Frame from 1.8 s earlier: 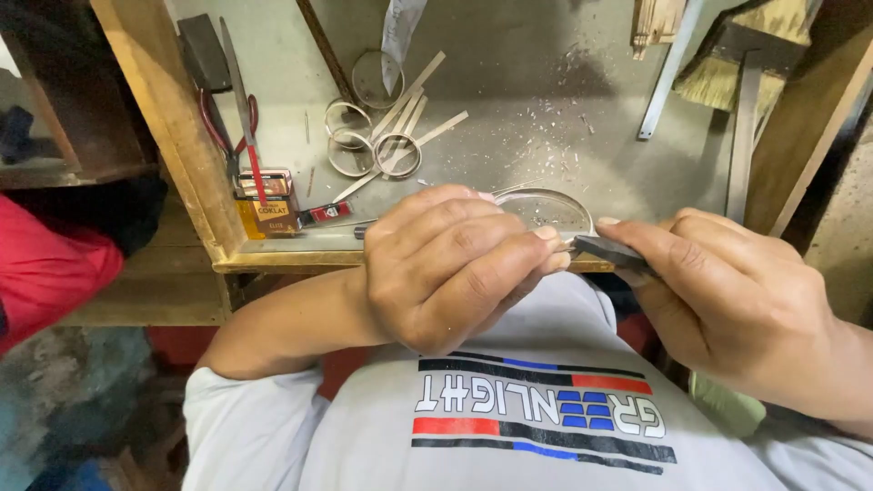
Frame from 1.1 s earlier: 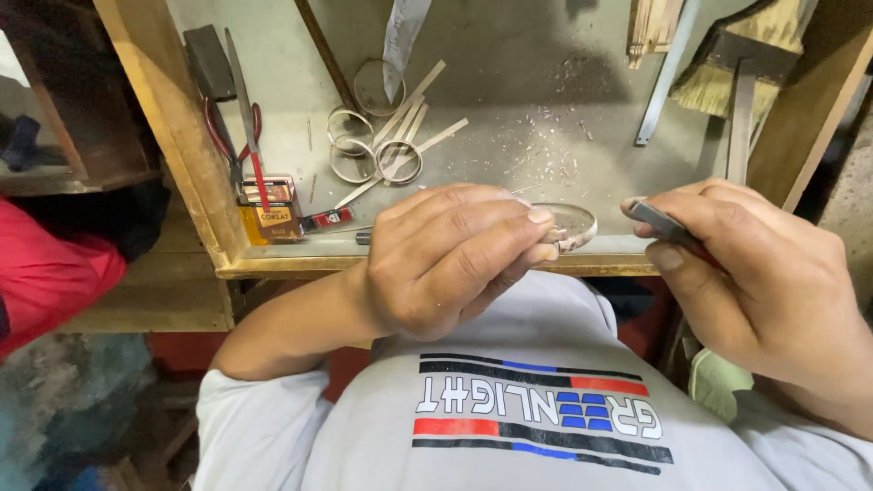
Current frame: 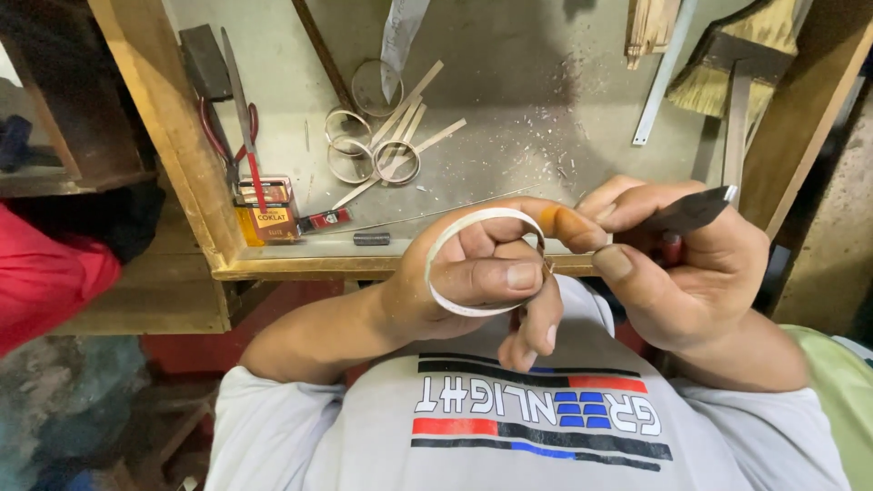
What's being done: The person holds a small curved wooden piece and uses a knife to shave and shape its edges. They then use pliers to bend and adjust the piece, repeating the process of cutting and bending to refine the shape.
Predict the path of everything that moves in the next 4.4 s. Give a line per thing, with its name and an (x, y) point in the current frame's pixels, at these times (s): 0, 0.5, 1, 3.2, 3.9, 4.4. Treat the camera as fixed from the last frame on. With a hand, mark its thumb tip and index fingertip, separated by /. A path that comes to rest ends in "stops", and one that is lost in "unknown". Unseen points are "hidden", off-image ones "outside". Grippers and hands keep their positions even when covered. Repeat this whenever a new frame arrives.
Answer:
black pliers with red handles: (682, 218) (681, 224) (652, 266) (641, 178) (650, 179) (592, 191)
pale curved bangle: (486, 262) (498, 285) (548, 297) hidden hidden hidden
left hand: (537, 275)/(593, 245) (539, 290)/(593, 247) (532, 267)/(537, 243) outside (335, 83)/(317, 66) (388, 143)/(385, 138)
right hand: (605, 251)/(611, 222) (605, 250)/(612, 230) (596, 342)/(594, 260) (612, 187)/(608, 169) (621, 188)/(618, 170) (569, 204)/(563, 187)

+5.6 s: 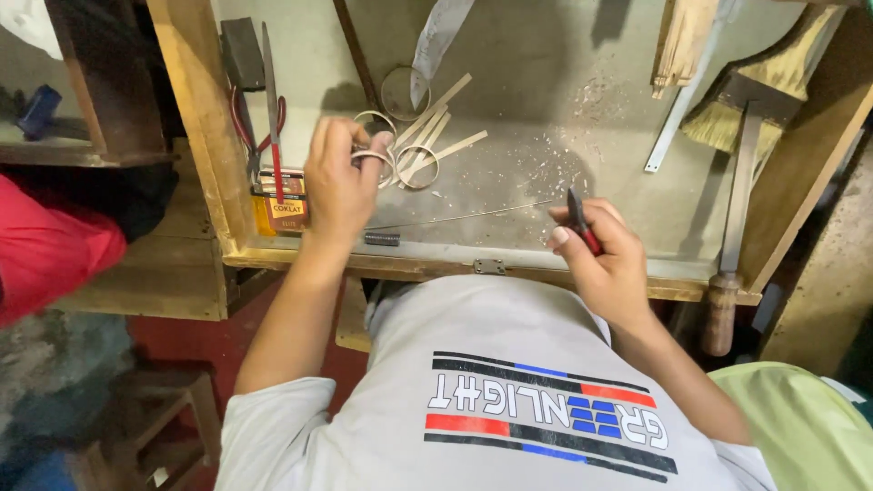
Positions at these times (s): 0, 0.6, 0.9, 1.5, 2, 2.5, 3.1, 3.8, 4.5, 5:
black pliers with red handles: (580, 221) (588, 211) (582, 208) (589, 208) (597, 209) (667, 196) (669, 214) (677, 209) (664, 251) (650, 259)
pale curved bangle: (405, 93) (399, 70) (386, 65) (438, 60) outside (567, 168) (579, 250) (533, 234) (550, 260) (555, 225)
pale curved bangle: (371, 169) (412, 117) (409, 85) hidden hidden (392, 124) stops
left hand: (385, 133)/(364, 142) (402, 113)/(410, 107) (422, 126)/(390, 67) (460, 8)/(426, 4) outside/(576, 2) (604, 136)/(620, 123) (582, 228)/(605, 207) (573, 201)/(587, 204) (585, 241)/(593, 189) (566, 189)/(585, 158)
right hand: (558, 227)/(555, 212) (568, 222)/(561, 215) (561, 218)/(555, 212) (569, 216)/(558, 225) (578, 218)/(567, 228) (655, 213)/(638, 196) (635, 221)/(618, 232) (650, 241)/(624, 193) (615, 249)/(610, 228) (611, 276)/(594, 268)

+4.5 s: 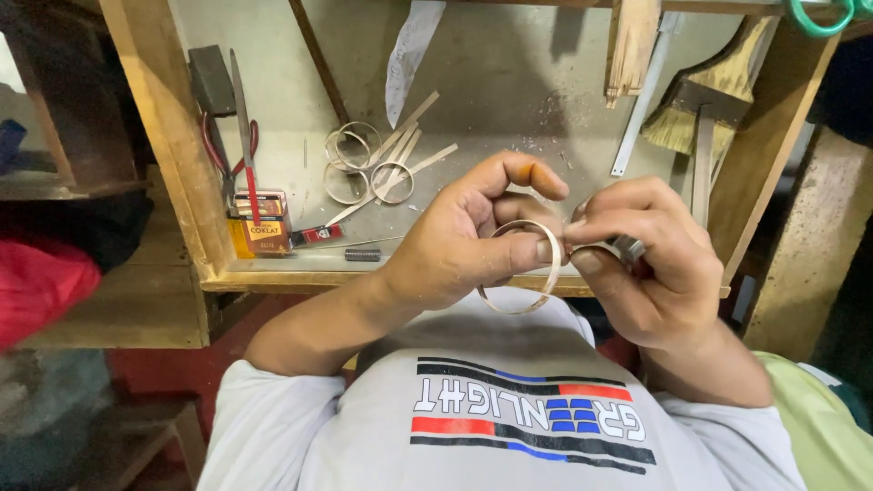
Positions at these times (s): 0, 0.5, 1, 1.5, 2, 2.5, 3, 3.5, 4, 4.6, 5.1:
black pliers with red handles: (626, 250) (614, 259) (648, 248) (676, 238) (676, 286) (627, 291) (603, 293) (609, 231) (645, 240) (687, 285) (690, 286)
pale curved bangle: (520, 266) (522, 231) (548, 252) (527, 289) (533, 308) (545, 321) (556, 327) (548, 283) (527, 286) (552, 321) (545, 314)
left hand: (550, 245)/(555, 194) (529, 196)/(546, 166) (524, 241)/(568, 209) (526, 247)/(537, 241) (549, 271)/(525, 265) (549, 266)/(521, 269) (555, 271)/(530, 275) (541, 241)/(517, 232) (553, 244)/(510, 229) (559, 273)/(530, 267) (559, 263)/(531, 264)
right hand: (581, 251)/(574, 231) (578, 277)/(564, 270) (597, 273)/(585, 265) (612, 264)/(602, 259) (610, 260)/(606, 253) (588, 256)/(598, 247) (595, 245)/(598, 242) (583, 221)/(580, 224) (597, 223)/(600, 220) (612, 248)/(614, 240) (614, 248)/(609, 245)

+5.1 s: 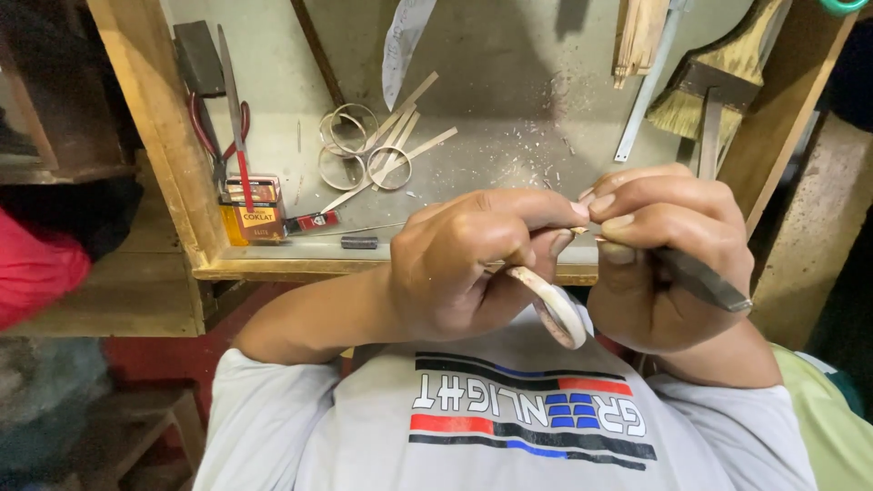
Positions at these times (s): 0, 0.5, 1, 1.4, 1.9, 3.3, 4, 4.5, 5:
black pliers with red handles: (700, 278) (634, 250) (604, 252) (667, 221) (637, 236) (611, 259) (658, 197) (674, 170) (670, 103)
pale curved bangle: (548, 307) (549, 292) (557, 300) (538, 262) (531, 275) (544, 315) (551, 262) (483, 233) (508, 203)
left hand: (563, 253)/(534, 254) (549, 247)/(521, 244) (541, 274)/(537, 252) (544, 217)/(507, 212) (544, 228)/(506, 223) (539, 254)/(511, 257) (535, 218)/(547, 165) (558, 198)/(561, 206) (566, 166)/(554, 174)
right hand: (621, 238)/(614, 234) (596, 226)/(595, 217) (601, 219)/(592, 215) (616, 207)/(617, 200) (596, 218)/(597, 210) (598, 210)/(590, 203) (591, 197)/(588, 188) (604, 197)/(596, 187) (658, 147)/(684, 92)

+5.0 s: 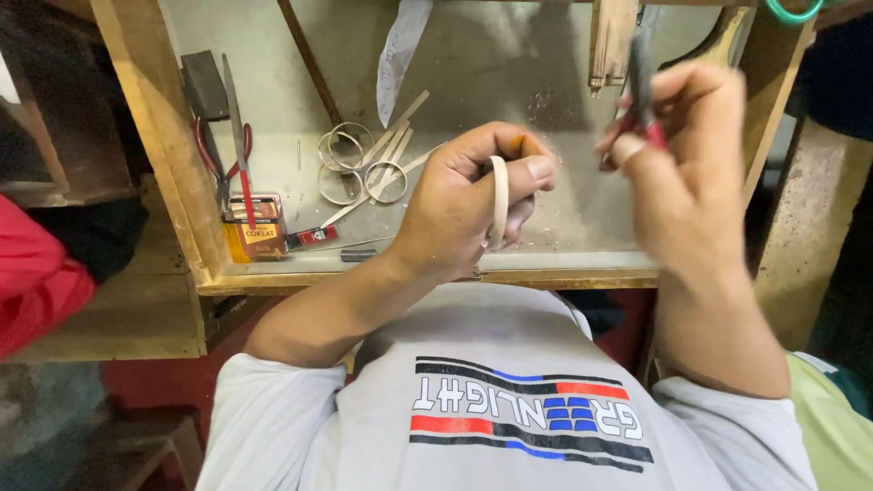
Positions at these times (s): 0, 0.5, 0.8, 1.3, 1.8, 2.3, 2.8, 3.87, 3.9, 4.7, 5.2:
black pliers with red handles: (641, 106) (565, 213) (566, 228) (569, 233) (572, 235) (574, 224) (574, 223) (584, 225) (582, 227) (590, 258) (577, 267)
pale curved bangle: (496, 203) (482, 246) (484, 258) (487, 263) (492, 270) (504, 268) (502, 267) (489, 277) (489, 277) (487, 287) (486, 294)
left hand: (548, 167)/(538, 174) (521, 196)/(530, 188) (525, 211)/(534, 195) (530, 218)/(539, 198) (536, 225)/(544, 208) (538, 221)/(545, 204) (540, 220)/(543, 197) (524, 220)/(531, 203) (525, 219)/(532, 202) (544, 266)/(554, 245) (536, 253)/(542, 231)
right hand: (634, 148)/(652, 95) (545, 230)/(535, 220) (556, 245)/(550, 216) (555, 245)/(550, 203) (559, 238)/(556, 200) (565, 204)/(564, 218) (551, 214)/(549, 204) (559, 237)/(554, 220) (559, 239)/(555, 221) (569, 253)/(567, 245) (556, 272)/(544, 254)

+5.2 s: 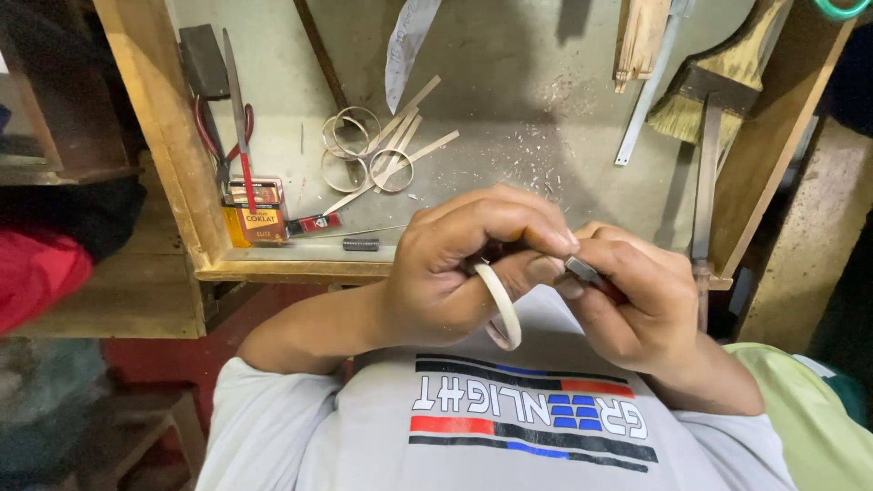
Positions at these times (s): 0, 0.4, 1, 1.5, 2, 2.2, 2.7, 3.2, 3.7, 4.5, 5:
black pliers with red handles: (591, 276) (712, 180) (657, 196) (599, 241) (589, 247) (587, 247) (594, 237) (588, 231) (583, 237) (578, 245) (581, 264)
pale curved bangle: (496, 306) (448, 197) (463, 220) (479, 247) (476, 273) (467, 273) (480, 269) (495, 262) (493, 264) (497, 271) (500, 292)
left hand: (552, 265)/(559, 242) (491, 156)/(484, 151) (492, 241)/(492, 246) (566, 224)/(559, 200) (561, 253)/(568, 223) (554, 230)/(576, 209) (544, 214)/(573, 204) (547, 223)/(533, 162) (546, 228)/(533, 165) (551, 246)/(521, 188) (562, 269)/(524, 210)
right hand: (567, 280)/(556, 260) (677, 188)/(663, 180) (631, 203)/(619, 200) (569, 236)/(565, 224) (562, 248)/(561, 220) (566, 241)/(562, 220) (573, 250)/(552, 229) (581, 247)/(576, 224) (575, 246)/(565, 232) (571, 246)/(571, 214) (568, 256)/(565, 234)

